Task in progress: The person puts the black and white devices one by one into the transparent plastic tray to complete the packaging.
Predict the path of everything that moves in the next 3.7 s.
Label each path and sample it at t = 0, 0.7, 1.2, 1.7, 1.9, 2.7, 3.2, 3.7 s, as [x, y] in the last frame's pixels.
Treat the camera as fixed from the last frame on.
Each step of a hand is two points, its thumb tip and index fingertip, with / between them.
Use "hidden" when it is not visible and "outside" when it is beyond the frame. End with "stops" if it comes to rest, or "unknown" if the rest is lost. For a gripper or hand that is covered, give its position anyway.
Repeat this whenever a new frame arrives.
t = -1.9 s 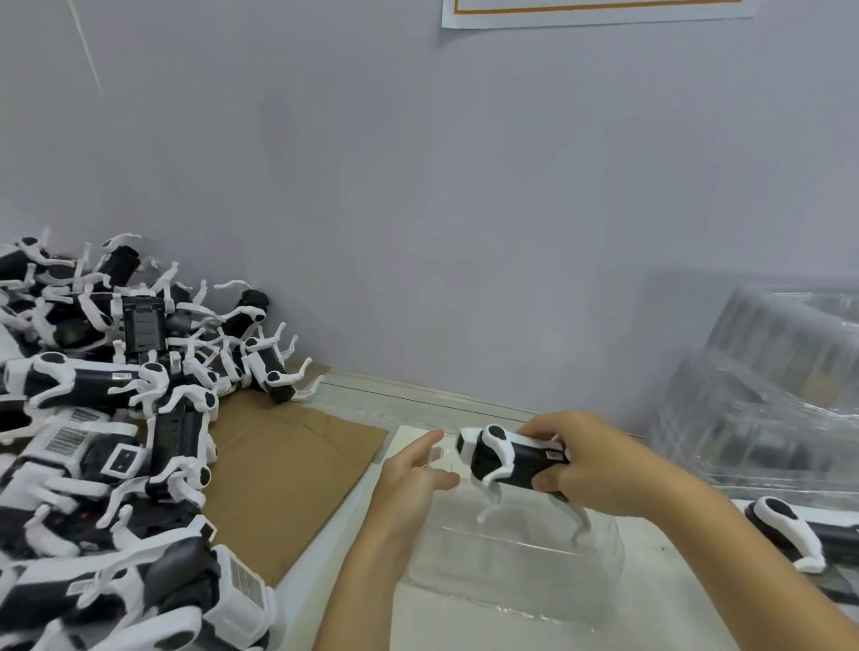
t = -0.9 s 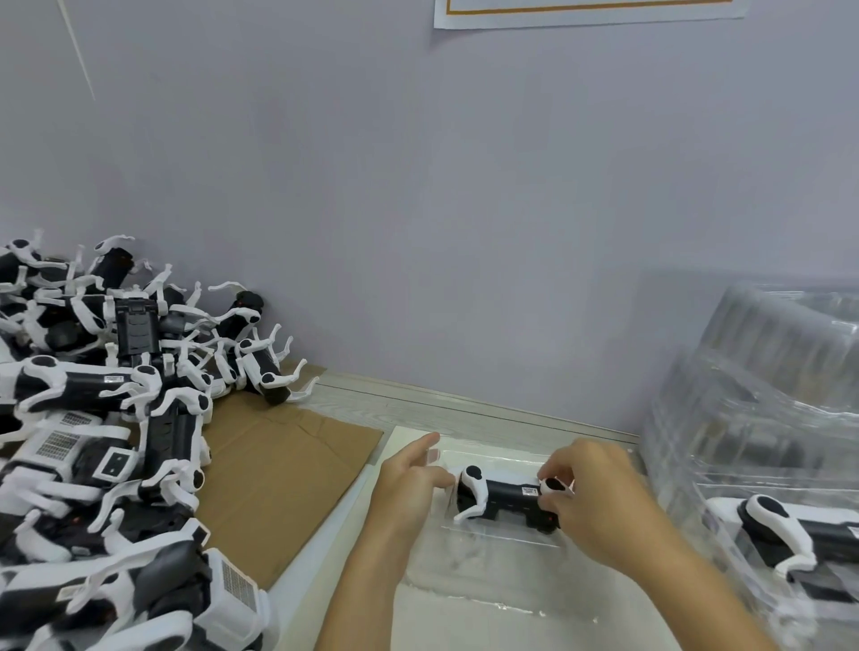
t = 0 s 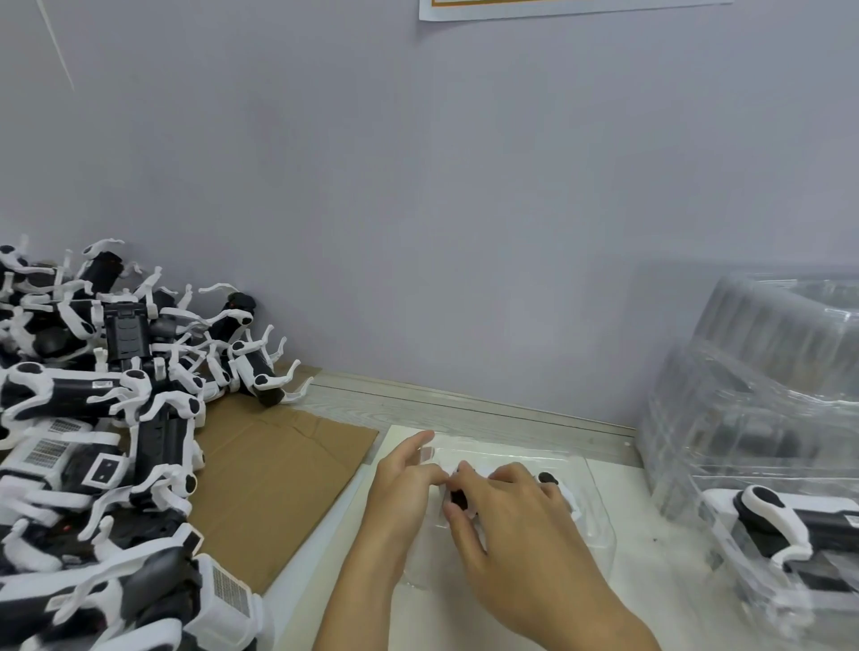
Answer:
black and white robot dog: [502, 497] [509, 498] [515, 517] [505, 527] [511, 520] [500, 516] [506, 515] [508, 475]
clear plastic tray: [507, 530] [504, 538] [528, 548] [528, 551] [520, 557] [499, 548] [505, 548] [504, 496]
left hand: [444, 481]/[442, 430] [449, 477]/[448, 432] [476, 475]/[461, 468] [482, 472]/[462, 464] [476, 471]/[459, 462] [469, 468]/[466, 443] [494, 488]/[488, 451] [460, 444]/[457, 412]
right hand: [450, 488]/[444, 481] [556, 480]/[551, 494] [481, 493]/[482, 484] [484, 482]/[489, 488] [554, 471]/[559, 457] [541, 474]/[543, 437] [566, 478]/[564, 439] [583, 449]/[566, 416]

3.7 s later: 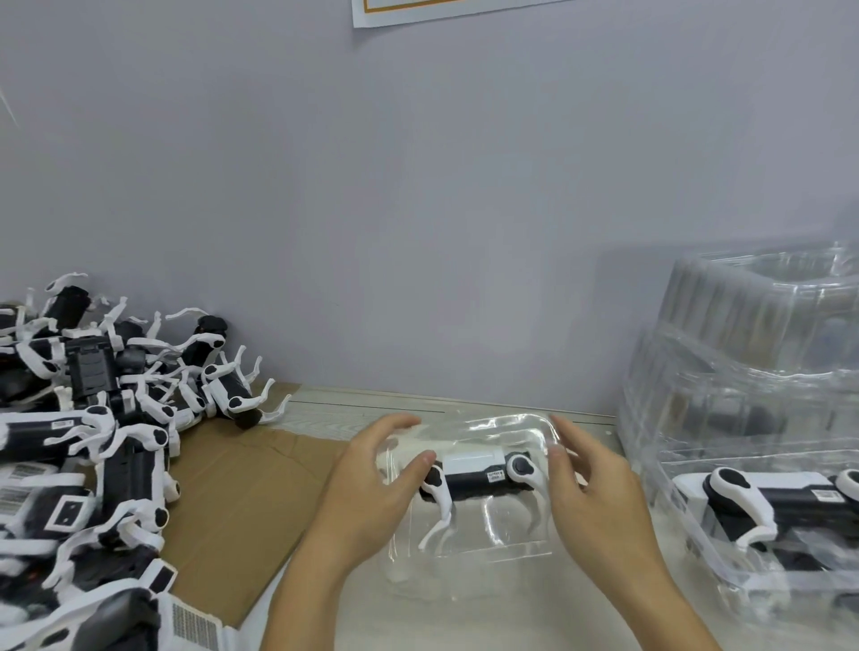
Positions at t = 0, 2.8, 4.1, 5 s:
black and white robot dog: [479, 478] [468, 417] [401, 509] [401, 509]
clear plastic tray: [476, 499] [451, 417] [436, 533] [436, 533]
left hand: [430, 451]/[425, 419] [419, 427]/[439, 389] unknown
right hand: [553, 445]/[532, 413] [546, 433]/[514, 415] unknown

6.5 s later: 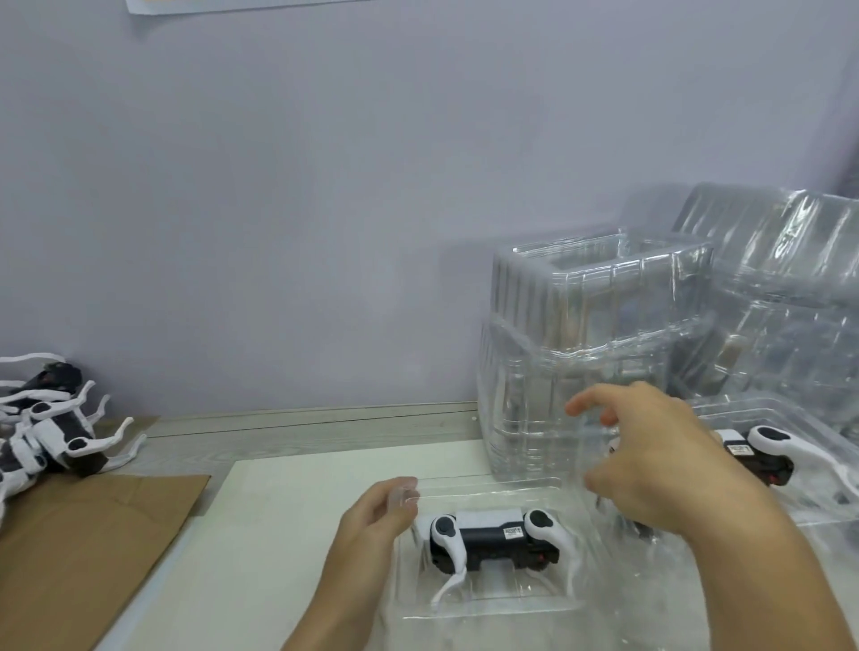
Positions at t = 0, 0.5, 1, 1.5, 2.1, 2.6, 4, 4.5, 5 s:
black and white robot dog: [494, 540] [532, 518] [602, 516] [585, 517] stops
clear plastic tray: [503, 564] [542, 551] [623, 546] [592, 537] stops
clear trays packed with robot dogs: [745, 467] [776, 456] [837, 448] [798, 460] stops
stack of empty clear plastic trays: [600, 289] [600, 289] [600, 289] [609, 297] [588, 313] [583, 322] [584, 317] [578, 320] [583, 308]
clear plastic tray: hidden hidden hidden hidden [606, 287] [598, 298] [572, 211] [581, 164] [322, 383]
left hand: [417, 508]/[427, 492] [452, 481]/[462, 470] [521, 464]/[519, 454] [638, 294]/[609, 242] [563, 285]/[560, 278] [559, 289]/[555, 292] [506, 147]/[518, 176] [544, 143]/[524, 172] [289, 375]/[306, 390]
right hand: [595, 471]/[554, 401] [641, 459]/[602, 402] [698, 442]/[662, 390] [594, 360]/[580, 369] [566, 348]/[557, 358] [551, 362]/[552, 368] [558, 372]/[563, 383] [551, 374]/[552, 385] [560, 349]/[544, 365]

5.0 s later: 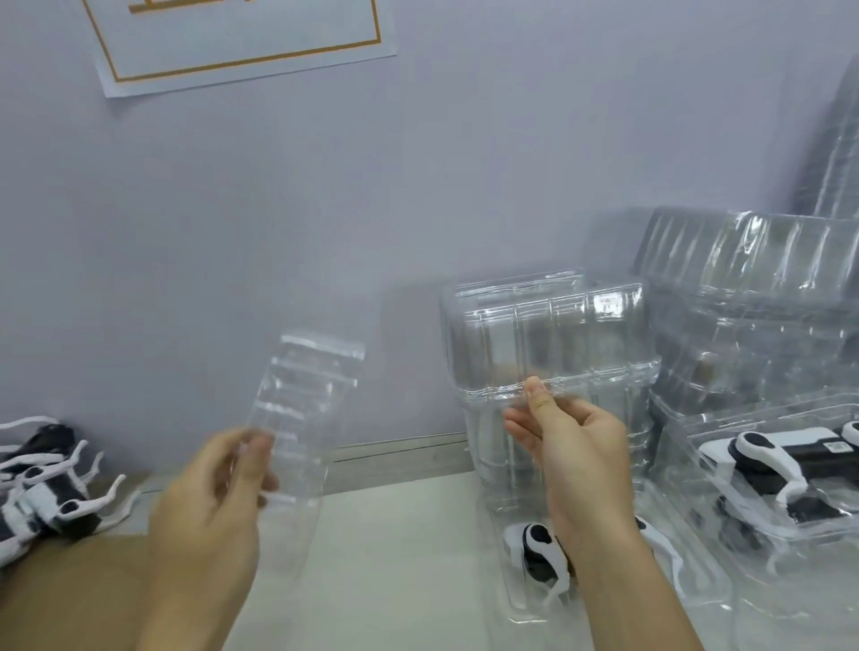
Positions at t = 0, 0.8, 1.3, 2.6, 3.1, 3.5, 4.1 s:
stack of empty clear plastic trays: [550, 338] [490, 338] stops
clear plastic tray: [295, 436] [243, 516] [269, 506] [330, 605] [325, 591] [332, 599] [327, 623]
black and white robot dog: [56, 501] [56, 501] [56, 501] [56, 501] [56, 501] [82, 491] [184, 450]
left hand: [261, 432]/[281, 444] [238, 491]/[268, 494] [267, 482]/[287, 486] [228, 465]/[228, 470] [125, 514]/[119, 504] [91, 463]/[112, 437] [99, 403]/[88, 399]
right hand: [531, 381]/[518, 398] [497, 387]/[491, 432] [337, 493]/[321, 507] [424, 522]/[388, 484] [412, 505]/[382, 473] [410, 506]/[385, 474] [404, 501]/[383, 475]

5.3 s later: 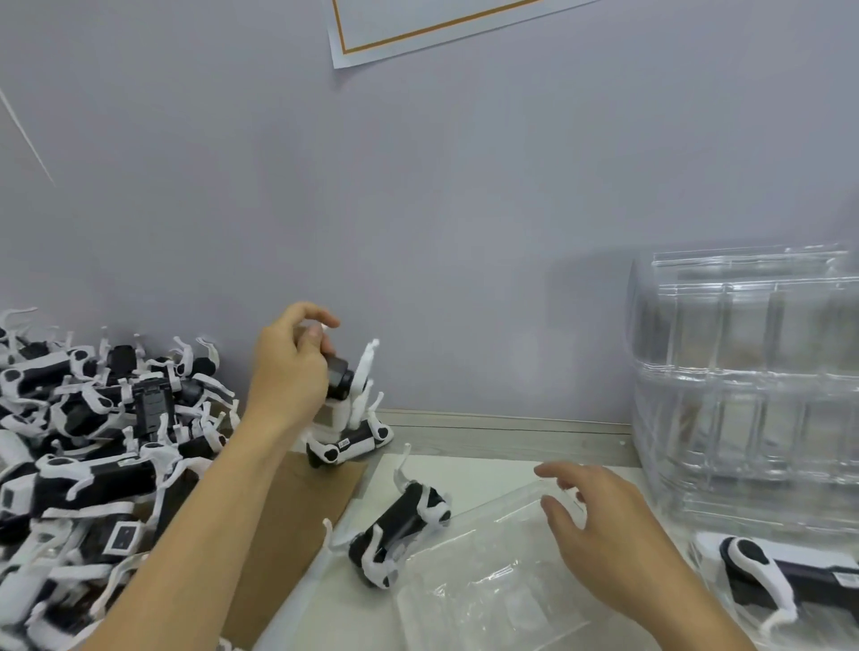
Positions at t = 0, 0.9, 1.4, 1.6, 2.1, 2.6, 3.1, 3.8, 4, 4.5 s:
black and white robot dog: [336, 376] [529, 432] [514, 453] [531, 449] [545, 457] [537, 472] [542, 473] [503, 498] [503, 501] [506, 524]
black and white robot dog: [399, 530] [399, 530] [399, 530] [399, 530] [409, 510] [351, 509] [332, 547] stops
left hand: [306, 327]/[338, 325] [492, 409]/[451, 354] [493, 409]/[488, 390] [459, 452]/[447, 440] [448, 504]/[456, 478] [307, 522]/[355, 479] [430, 446]/[447, 435] [454, 486]/[476, 471] stops
right hand: [542, 490]/[527, 460] [533, 449]/[535, 400] [512, 481]/[503, 438] [532, 473]/[527, 445] [553, 477]/[537, 447] [553, 489]/[528, 461] [554, 488]/[525, 451] [528, 508]/[500, 483] [531, 507]/[508, 493] [530, 526]/[523, 522]

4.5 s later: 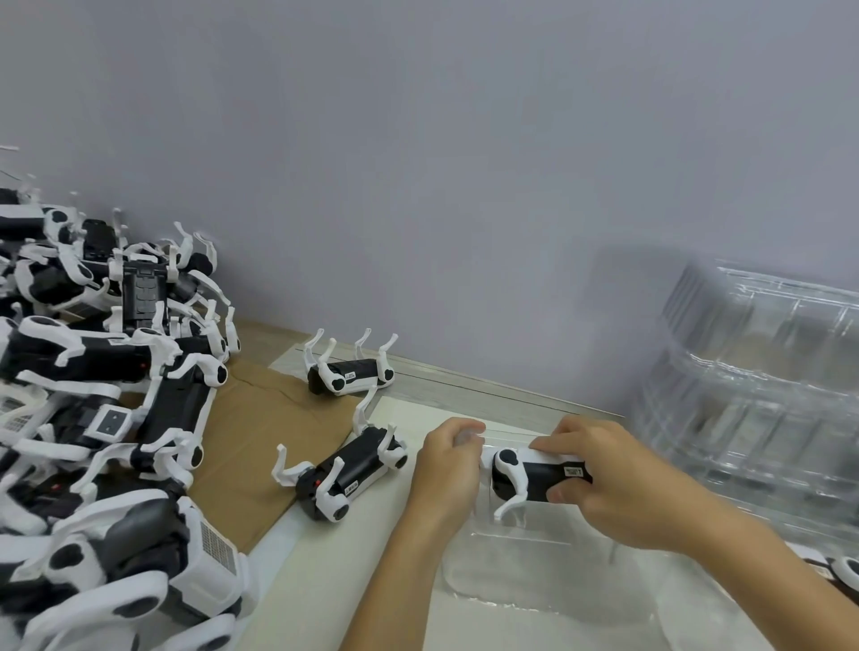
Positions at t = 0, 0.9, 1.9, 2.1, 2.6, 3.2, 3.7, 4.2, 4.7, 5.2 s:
left hand: [471, 435]/[488, 423] [477, 443]/[478, 424] [477, 441]/[478, 424] [476, 441]/[477, 423] [476, 439]/[476, 418] [466, 427]/[477, 420] [457, 424]/[471, 418] [459, 425]/[473, 420] [459, 427]/[475, 421] [501, 446]/[481, 420]
right hand: [549, 485]/[543, 479] [538, 496]/[521, 445] [579, 474]/[600, 483] [568, 479]/[560, 450] [574, 465]/[582, 460] [507, 440]/[506, 431] [500, 458]/[481, 453] [519, 492]/[500, 464] [511, 494]/[498, 465] [544, 460]/[526, 450]

